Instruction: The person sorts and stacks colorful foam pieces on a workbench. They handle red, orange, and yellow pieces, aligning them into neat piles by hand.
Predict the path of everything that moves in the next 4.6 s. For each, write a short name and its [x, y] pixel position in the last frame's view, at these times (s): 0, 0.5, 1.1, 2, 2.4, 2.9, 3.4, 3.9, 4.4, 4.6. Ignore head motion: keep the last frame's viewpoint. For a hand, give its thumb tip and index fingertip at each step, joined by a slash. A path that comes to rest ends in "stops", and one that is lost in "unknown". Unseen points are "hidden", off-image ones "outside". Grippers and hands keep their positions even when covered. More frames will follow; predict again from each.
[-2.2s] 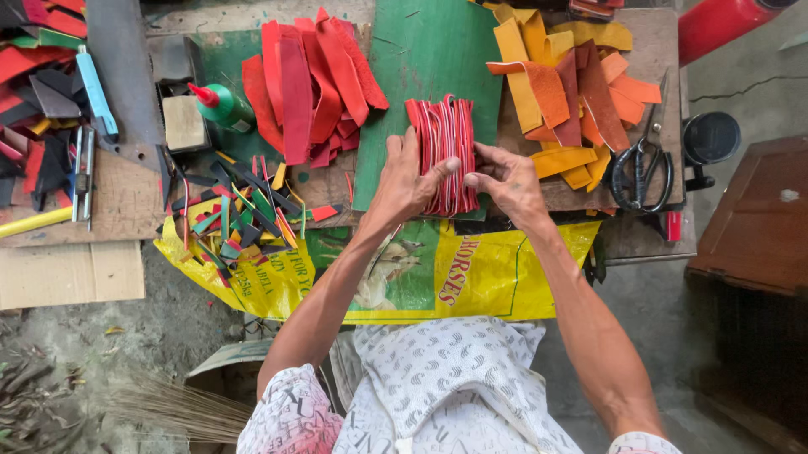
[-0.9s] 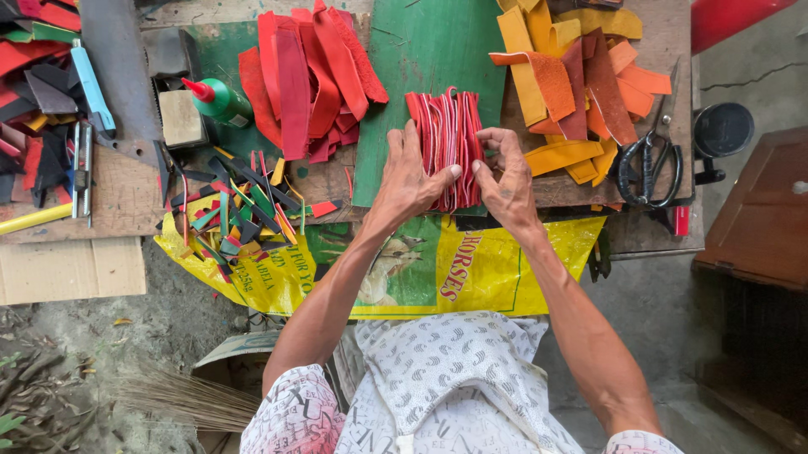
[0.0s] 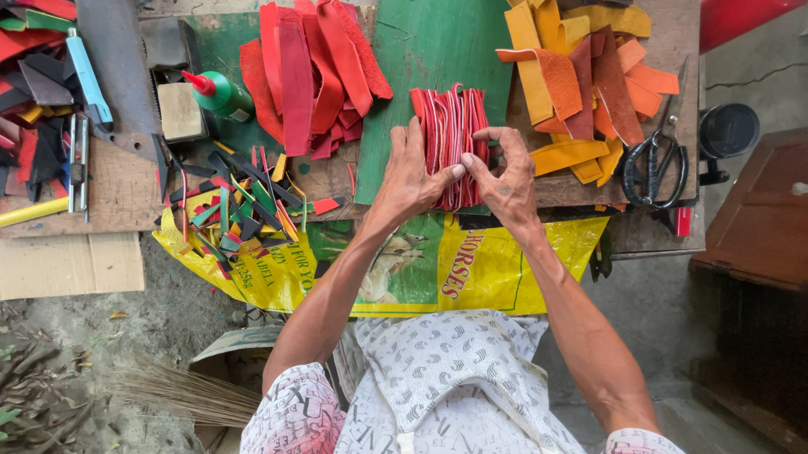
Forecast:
left hand: [461, 171]/[415, 116] [454, 171]/[422, 119] [447, 168]/[416, 114] [442, 160]/[416, 115] [435, 159]/[416, 116] [430, 159]/[414, 117] [435, 159]/[421, 122] [428, 160]/[416, 118] [425, 165]/[438, 156] [415, 167]/[412, 136]
right hand: [465, 157]/[477, 138] [464, 154]/[479, 135] [457, 154]/[479, 133] [449, 149]/[481, 136] [451, 150]/[481, 135] [449, 150]/[478, 135] [446, 148]/[480, 133] [441, 147]/[479, 132] [434, 182]/[471, 129] [462, 180]/[488, 96]

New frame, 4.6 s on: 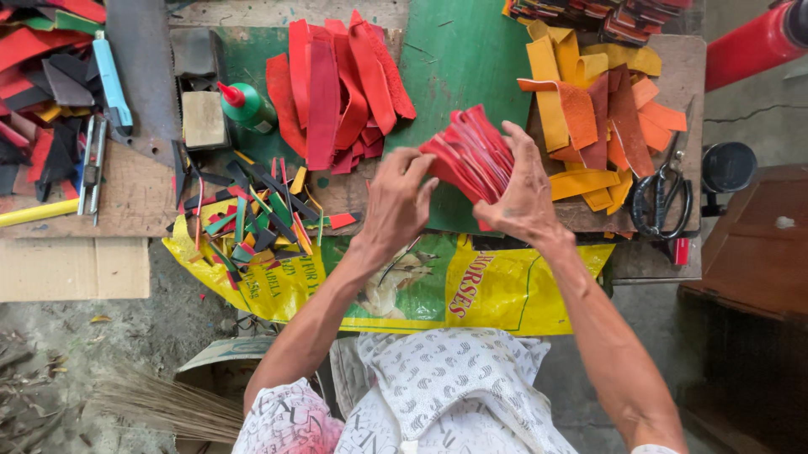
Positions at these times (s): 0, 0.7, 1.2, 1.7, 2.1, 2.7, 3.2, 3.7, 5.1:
stack of red strips with pale edges: [472, 159] [478, 180] [481, 180] [481, 183] [497, 178] [505, 179] [490, 184] [489, 188] [482, 177]
left hand: [432, 184]/[431, 154] [458, 212]/[465, 143] [449, 205]/[470, 150] [450, 214]/[477, 154] [467, 191]/[496, 140] [486, 207]/[494, 144] [457, 191]/[479, 144] [486, 219]/[500, 148] [467, 155]/[480, 150]
right hand: [478, 200]/[509, 121] [478, 219]/[496, 156] [493, 215]/[496, 161] [485, 222]/[487, 163] [499, 223]/[525, 149] [496, 243]/[535, 154] [483, 228]/[516, 149] [488, 219]/[511, 165] [502, 179]/[497, 147]

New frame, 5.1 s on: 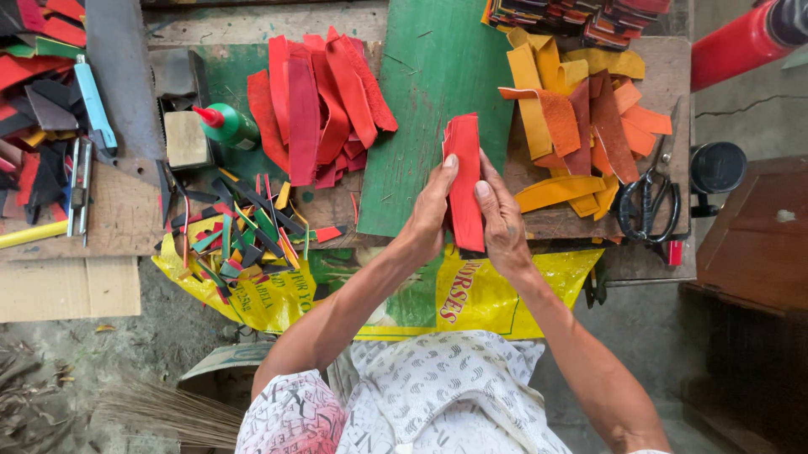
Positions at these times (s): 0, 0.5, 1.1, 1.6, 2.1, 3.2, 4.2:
stack of red strips with pale edges: [463, 180] [449, 163] [464, 169] [427, 172] [369, 100] outside outside
left hand: [448, 159]/[463, 153] [432, 155]/[456, 156] [447, 151]/[465, 141] [374, 139]/[429, 140] [352, 73]/[383, 81] outside outside
right hand: [482, 183]/[477, 150] [449, 202]/[483, 147] [446, 238]/[477, 161] [423, 225]/[447, 149] [391, 168]/[396, 84] [398, 47]/outside outside

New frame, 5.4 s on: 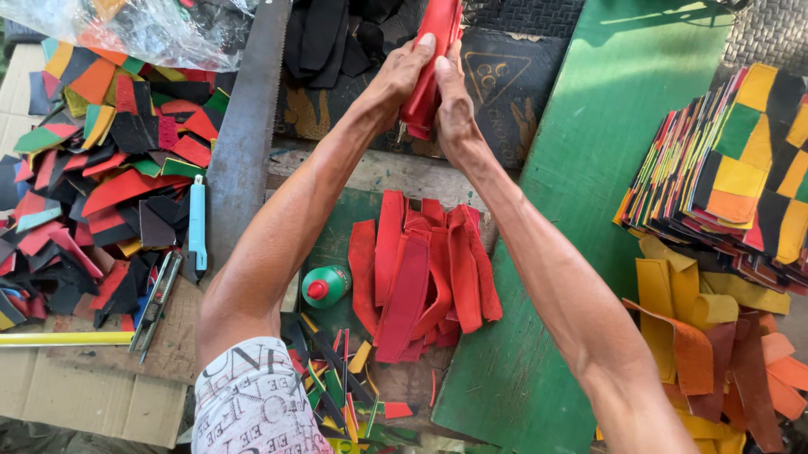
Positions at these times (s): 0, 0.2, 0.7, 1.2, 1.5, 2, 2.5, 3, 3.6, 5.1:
stack of red strips with pale edges: [431, 66] [435, 71] [445, 78] [448, 76] [453, 76] [468, 79] [435, 90] [432, 92] [434, 75] [425, 54]
bunch of loose red and crimson strips: [420, 275] [420, 275] [420, 275] [420, 275] [420, 275] [420, 275] [420, 275] [420, 275] [420, 275] [420, 254]
left hand: [432, 39]/[444, 39] [436, 37]/[450, 39] [452, 34]/[456, 29] [442, 25]/[451, 19] [467, 60]/[441, 65] [475, 72]/[432, 40] [427, 59]/[379, 35] [418, 81]/[385, 72] [423, 91]/[395, 50] [407, 278]/[385, 264]
right hand: [444, 60]/[459, 39] [451, 62]/[467, 39] [460, 58]/[481, 34] [467, 56]/[492, 34] [466, 71]/[469, 40] [481, 87]/[482, 49] [462, 122]/[479, 65] [450, 116]/[467, 75] [425, 139]/[472, 68] [468, 245]/[482, 221]

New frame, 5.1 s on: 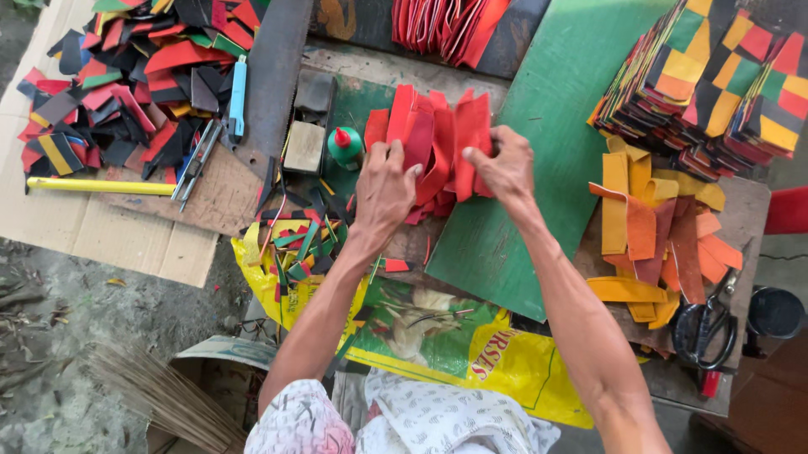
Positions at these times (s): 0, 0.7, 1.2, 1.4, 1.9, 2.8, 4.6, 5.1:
bunch of loose red and crimson strips: [429, 149] [415, 157] [434, 149] [437, 154] [447, 148] [573, 31] [587, 71] [587, 71]
left hand: [415, 170]/[398, 155] [403, 166]/[365, 159] [441, 159]/[415, 152] [448, 158]/[441, 155] [458, 174]/[450, 152] [564, 54]/[570, 42] outside [523, 88]/[525, 77]
right hand: [469, 154]/[482, 138] [428, 149]/[456, 123] [448, 156]/[465, 118] [459, 153]/[470, 123] [469, 153]/[473, 125] [579, 44]/[639, 19] [519, 149]/[531, 114] [475, 280]/[461, 260]

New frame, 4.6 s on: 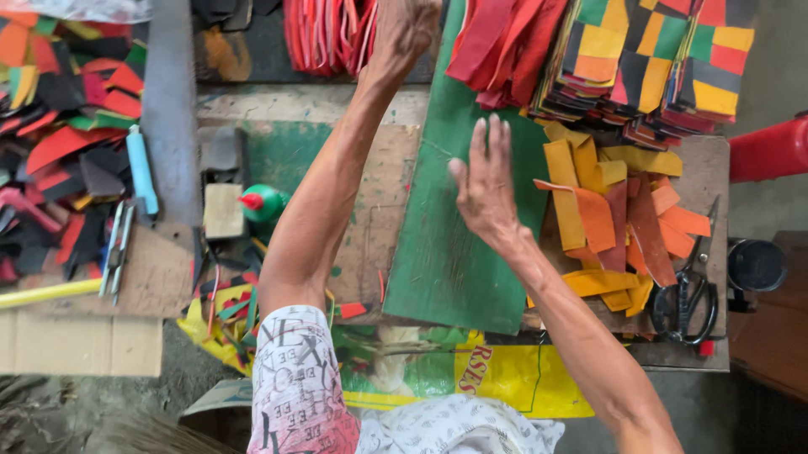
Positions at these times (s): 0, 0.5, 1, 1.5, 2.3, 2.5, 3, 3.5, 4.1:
orange strip: [590, 212] [590, 212] [590, 212] [590, 212] [542, 185] [496, 226] [487, 229] [484, 238] [482, 228]
rust-brown strip: [648, 235] [648, 235] [648, 235] [648, 235] [642, 216] [636, 217] [646, 234] [684, 223] [522, 296]
maroon strip: [616, 230] [616, 230] [616, 230] [616, 230] [616, 230] [616, 230] [616, 230] [640, 244] [506, 320]
left hand: outside [415, 143]/[416, 128] [484, 208]/[459, 211] [517, 190]/[514, 167] [541, 207]/[544, 196] [501, 242]/[490, 230] [488, 278]/[491, 255] [499, 279]/[499, 257] [492, 280]/[488, 256]
right hand: [445, 180]/[446, 143] [426, 341]/[408, 321] [576, 334]/[577, 317] [729, 259]/[738, 238] [643, 256]/[668, 236] [631, 248]/[659, 224] [641, 247]/[653, 240] [642, 252]/[644, 247] [524, 354]/[524, 326]

